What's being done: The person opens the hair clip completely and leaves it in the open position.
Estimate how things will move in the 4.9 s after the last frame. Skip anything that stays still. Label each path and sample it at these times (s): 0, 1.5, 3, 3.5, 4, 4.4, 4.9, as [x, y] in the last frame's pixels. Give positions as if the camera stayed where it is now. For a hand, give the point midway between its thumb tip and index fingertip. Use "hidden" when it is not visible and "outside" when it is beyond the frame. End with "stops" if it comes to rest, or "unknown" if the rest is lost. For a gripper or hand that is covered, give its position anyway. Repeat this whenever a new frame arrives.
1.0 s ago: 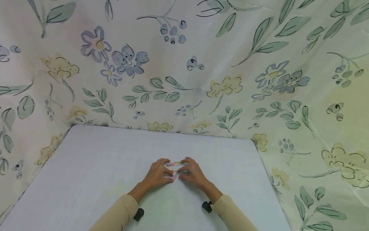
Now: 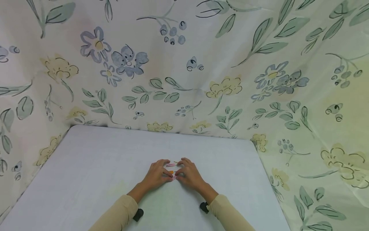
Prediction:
light pink hair clip: [174, 176] [174, 171] [176, 161] [176, 160] [177, 159] [176, 161] [176, 167]
left hand: [171, 180] [171, 173] [171, 160] [172, 158] [172, 157] [172, 160] [172, 169]
right hand: [175, 178] [177, 172] [179, 161] [179, 160] [180, 161] [180, 161] [180, 168]

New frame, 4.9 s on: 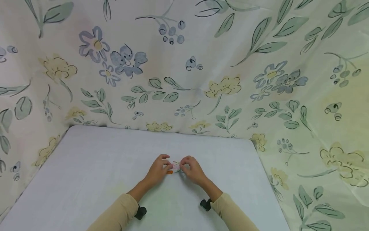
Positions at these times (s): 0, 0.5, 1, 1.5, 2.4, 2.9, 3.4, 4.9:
light pink hair clip: [176, 167] [175, 176] [175, 178] stops
orange hair clip: [170, 172] [170, 172] [170, 172] [170, 172] [168, 172] [168, 172] [168, 172] [171, 164]
left hand: [171, 168] [171, 175] [171, 176] [171, 176] [163, 174] [163, 174] [162, 174] [166, 165]
right hand: [179, 168] [179, 176] [179, 178] [178, 177] [172, 172] [172, 172] [171, 173] [175, 164]

